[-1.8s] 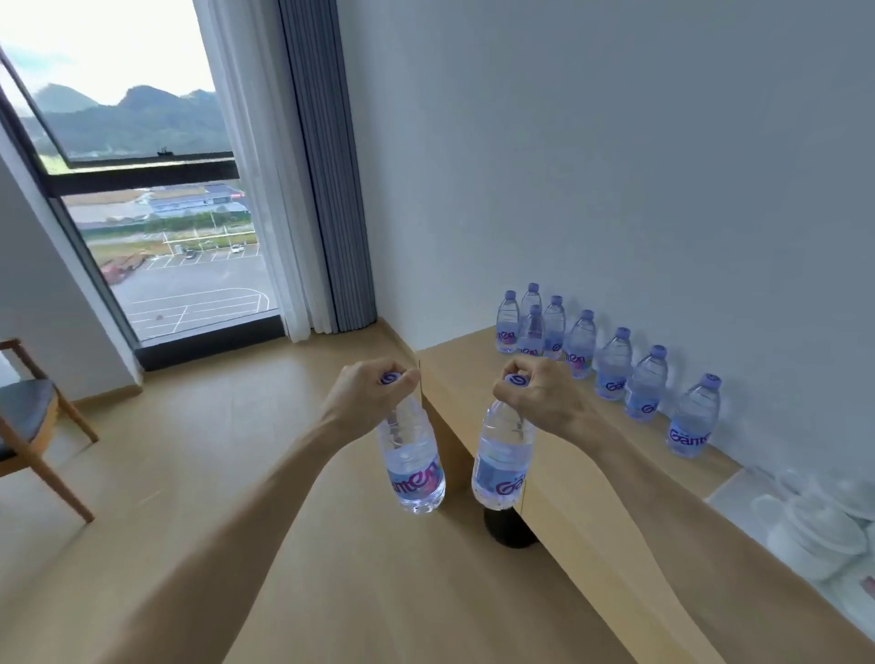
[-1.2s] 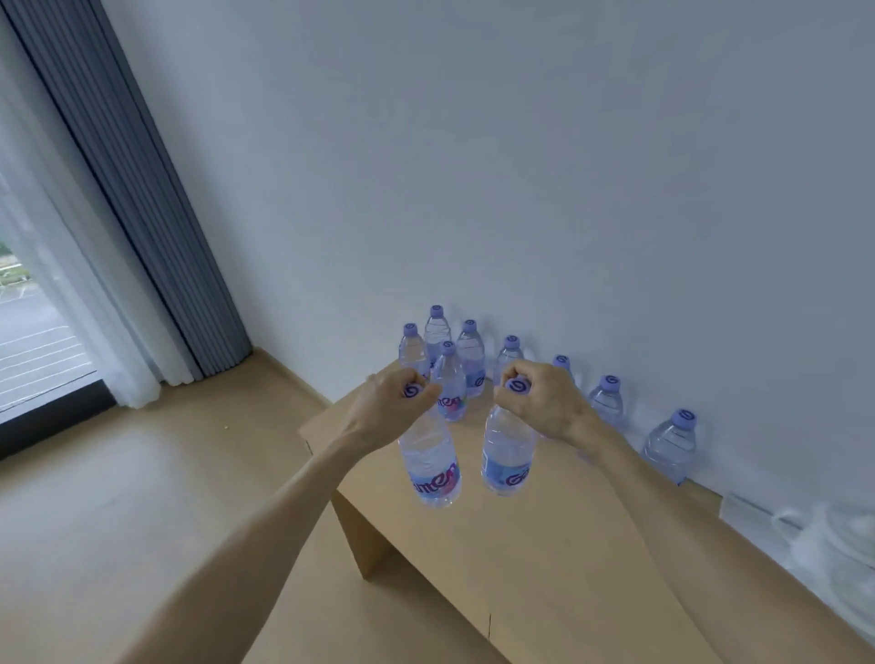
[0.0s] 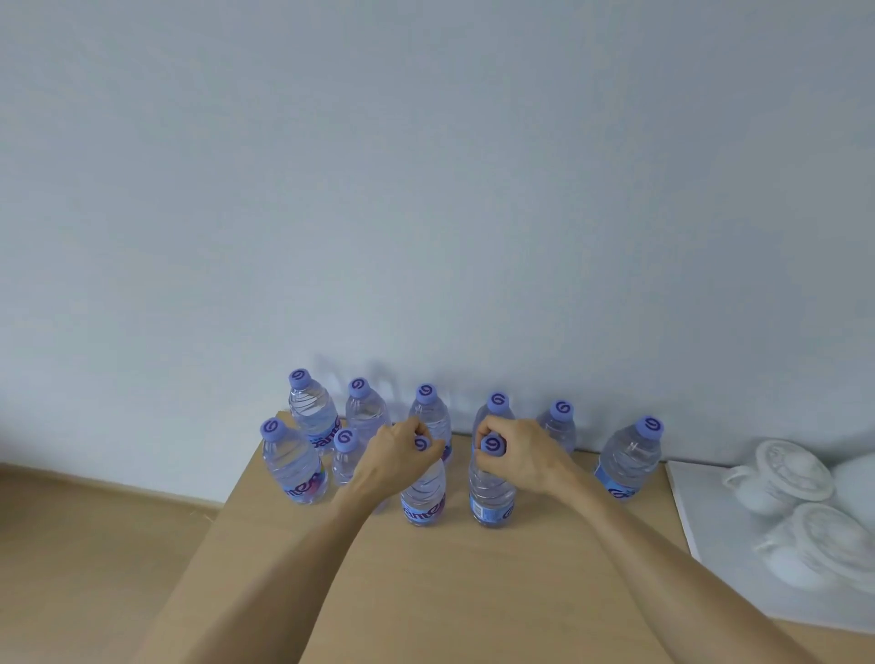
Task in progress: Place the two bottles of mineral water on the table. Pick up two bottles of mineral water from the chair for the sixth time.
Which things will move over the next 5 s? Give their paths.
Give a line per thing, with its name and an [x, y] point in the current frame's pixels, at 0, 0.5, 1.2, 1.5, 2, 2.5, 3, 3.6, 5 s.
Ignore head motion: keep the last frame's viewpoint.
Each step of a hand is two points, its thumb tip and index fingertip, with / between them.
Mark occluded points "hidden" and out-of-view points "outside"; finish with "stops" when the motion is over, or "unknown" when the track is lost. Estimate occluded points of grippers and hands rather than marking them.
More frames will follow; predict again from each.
left hand: [435, 440]/[417, 449] [433, 430]/[409, 428] [559, 473]/[537, 470] [832, 661]/[779, 642] unknown
right hand: [479, 455]/[483, 450] [480, 439]/[502, 427] [656, 489]/[686, 502] outside unknown

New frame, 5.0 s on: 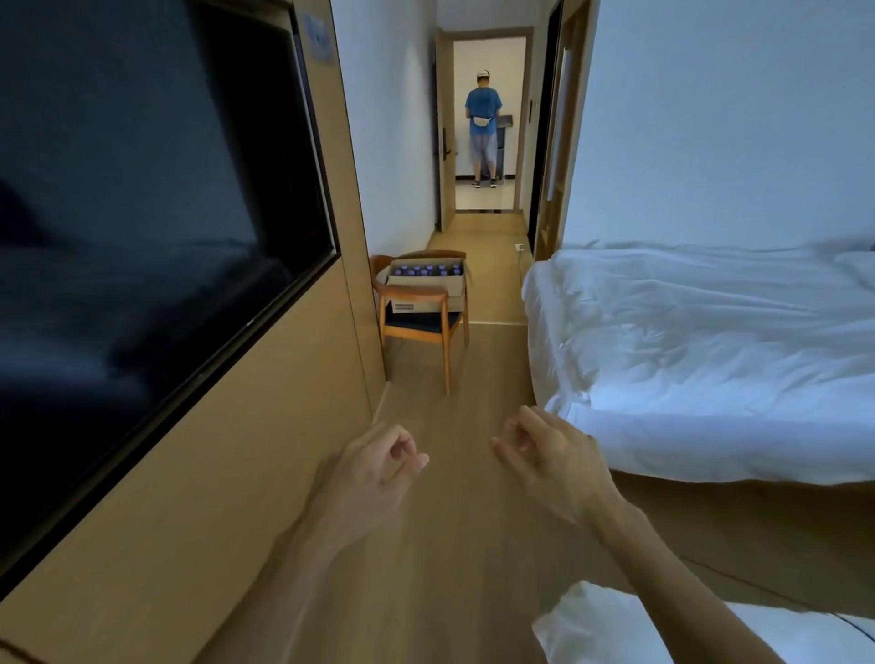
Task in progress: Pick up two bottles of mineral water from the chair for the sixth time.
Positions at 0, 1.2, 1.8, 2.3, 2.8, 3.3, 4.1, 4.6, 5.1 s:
clear water bottle with blue cap: hidden hidden [425, 276] [425, 276] [425, 276] [425, 276] [426, 275] [425, 265] [427, 230]
clear water bottle with blue cap: hidden hidden [444, 277] [444, 277] [444, 277] [444, 276] [444, 275] [443, 262] [443, 228]
left hand: [425, 454]/[408, 458] [432, 236]/[430, 235] [427, 216]/[426, 218] [425, 227]/[424, 226] [425, 250]/[423, 251] [424, 258]/[423, 260] [427, 269]/[428, 270] [428, 259]/[425, 258] [429, 223]/[428, 221]
right hand: [494, 439]/[511, 441] [454, 217]/[457, 216] [451, 203]/[452, 202] [444, 219]/[446, 219] [443, 251]/[445, 252] [442, 271]/[440, 272] [441, 271]/[445, 271] [444, 257]/[446, 257] [443, 221]/[446, 223]

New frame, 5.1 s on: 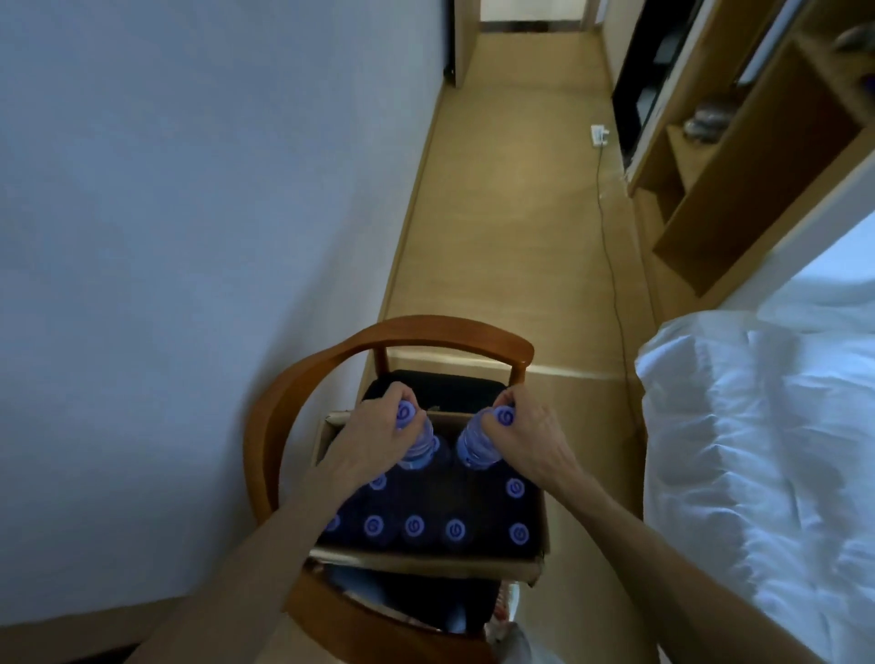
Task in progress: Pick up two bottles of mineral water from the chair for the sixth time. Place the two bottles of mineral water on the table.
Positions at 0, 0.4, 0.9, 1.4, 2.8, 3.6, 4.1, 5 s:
clear water bottle with blue cap: [416, 438] [426, 385] outside hidden hidden hidden hidden hidden
clear water bottle with blue cap: [483, 438] [563, 402] outside hidden hidden hidden hidden hidden
left hand: [424, 414]/[416, 410] [469, 338]/[449, 325] unknown
right hand: [483, 417]/[494, 413] [557, 339]/[592, 339] unknown

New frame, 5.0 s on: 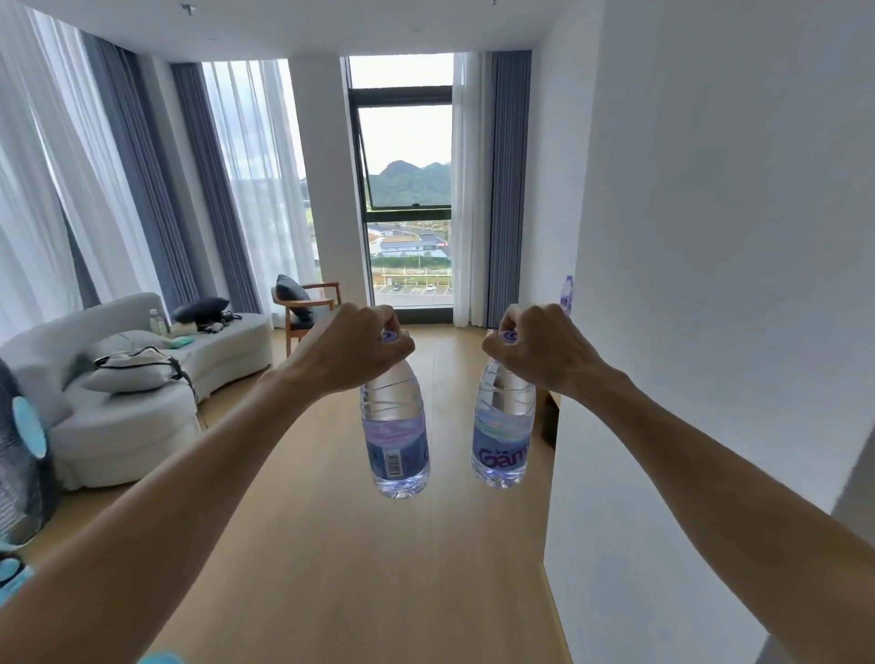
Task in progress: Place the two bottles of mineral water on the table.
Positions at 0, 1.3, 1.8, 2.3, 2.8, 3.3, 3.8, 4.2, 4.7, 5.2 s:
clear water bottle with blue cap: [394, 422] [436, 292] [466, 272] [522, 277] [567, 293] [588, 306] [592, 314] stops
clear water bottle with blue cap: [503, 416] [477, 296] [501, 281] [550, 287] [591, 302] [603, 315] [604, 325] stops
left hand: [406, 338]/[394, 342] [441, 257]/[436, 259] [472, 248]/[467, 249] [528, 257]/[523, 258] [577, 274]/[573, 274] [600, 291]/[598, 290] [604, 299]/[605, 299] [602, 301]/[604, 302] [599, 293]/[602, 295] [588, 279]/[585, 278]
right hand: [488, 334]/[506, 347] [472, 263]/[478, 267] [502, 253]/[508, 258] [552, 264]/[557, 268] [598, 278]/[601, 282] [611, 292]/[613, 297] [610, 300]/[615, 305] [610, 305]/[613, 308] [608, 292]/[618, 302] [607, 284]/[612, 293]

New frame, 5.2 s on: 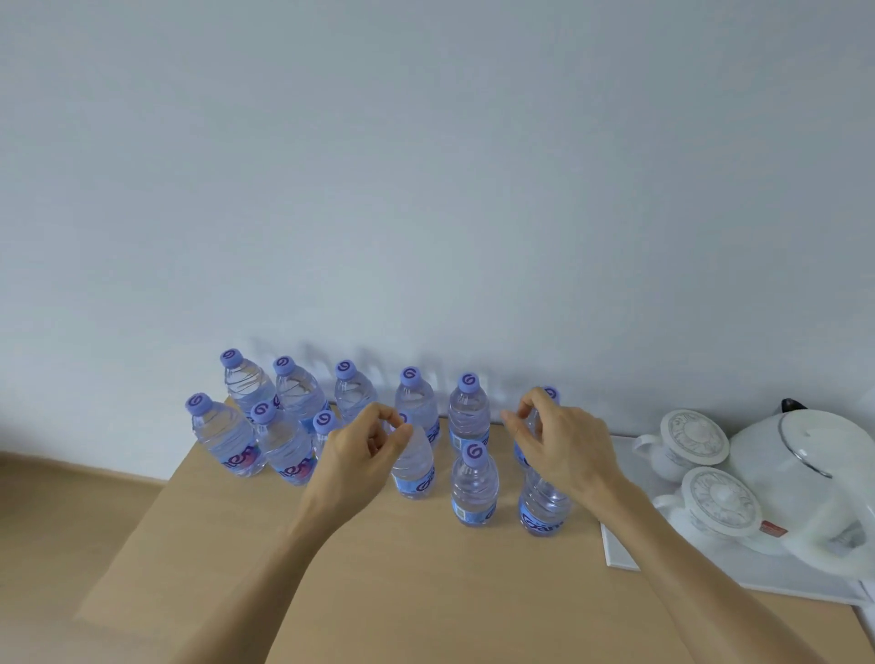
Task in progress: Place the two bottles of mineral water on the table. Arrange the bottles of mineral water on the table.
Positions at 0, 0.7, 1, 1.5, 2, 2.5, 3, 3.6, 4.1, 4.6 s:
clear water bottle with blue cap: [249, 385] [249, 385] [249, 385] [249, 385] [249, 385] [252, 377] [250, 375] [238, 371] stops
clear water bottle with blue cap: [298, 392] [298, 392] [298, 392] [298, 392] [298, 392] [298, 392] [298, 392] [298, 392] [288, 389] [282, 381]
left hand: [406, 428]/[400, 435] [174, 444]/[168, 449] [127, 413]/[121, 420] [172, 373]/[174, 379] [222, 392]/[230, 380] [237, 387]/[246, 359] [240, 386]/[252, 357] [236, 342]/[243, 331] [231, 348]/[243, 346] [215, 358]/[235, 354]
right hand: [509, 413]/[529, 419] [296, 399]/[313, 407] [255, 382]/[270, 392] [259, 348]/[263, 352] [231, 360]/[214, 349] [237, 354]/[240, 342] [239, 355]/[244, 335] [284, 378]/[280, 348] [281, 367]/[284, 352] [271, 357]/[288, 342]

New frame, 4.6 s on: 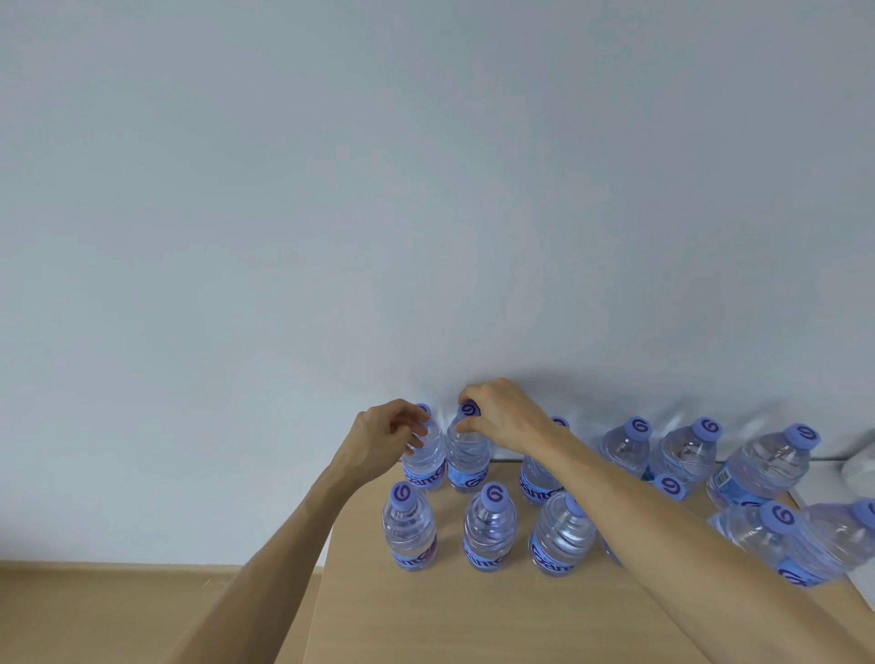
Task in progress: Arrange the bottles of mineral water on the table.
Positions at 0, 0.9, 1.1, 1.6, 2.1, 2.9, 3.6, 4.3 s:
clear water bottle with blue cap: [543, 470] [543, 470] [543, 470] [543, 454] [529, 451] [530, 451] [534, 451] [547, 457]
left hand: [391, 433]/[423, 426] [455, 426]/[475, 427] [495, 440]/[510, 439] [508, 469]/[516, 456] [491, 464]/[499, 447] [495, 462]/[500, 447] [498, 457]/[504, 447] [547, 441]/[564, 433]
right hand: [456, 423]/[463, 400] [551, 415]/[541, 390] [568, 451]/[540, 417] [541, 424]/[532, 411] [517, 418]/[518, 406] [523, 421]/[511, 402] [522, 421]/[527, 418] [637, 404]/[625, 386]

